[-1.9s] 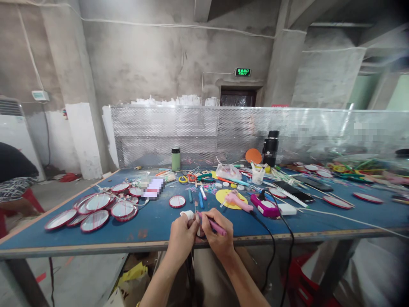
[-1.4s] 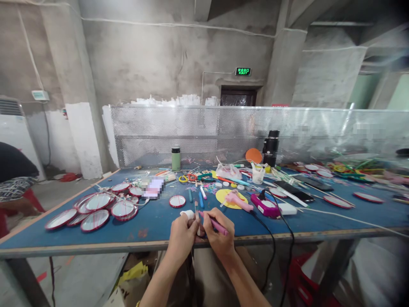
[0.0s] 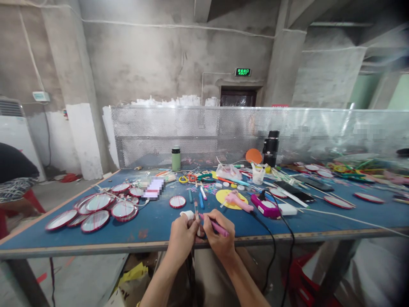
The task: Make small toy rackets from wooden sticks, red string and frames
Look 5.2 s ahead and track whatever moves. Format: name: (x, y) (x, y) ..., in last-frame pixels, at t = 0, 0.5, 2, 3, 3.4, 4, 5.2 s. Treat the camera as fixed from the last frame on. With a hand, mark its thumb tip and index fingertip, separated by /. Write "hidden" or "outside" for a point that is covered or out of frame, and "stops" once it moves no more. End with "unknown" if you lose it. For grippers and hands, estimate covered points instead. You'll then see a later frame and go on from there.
pink pen-shaped tool: (217, 227) (216, 227) (221, 207) (217, 209) (215, 209) stops
small white bottle: (187, 216) (187, 216) (194, 205) stops
small toy racket with wooden handle: (198, 223) (198, 222) (204, 212) stops
left hand: (201, 217)/(199, 225) (201, 218)/(198, 228) (210, 209)/(208, 211) (208, 206)/(206, 211) stops
right hand: (206, 217)/(203, 222) (205, 217)/(203, 223) (211, 198)/(209, 204) (208, 203)/(208, 211) stops

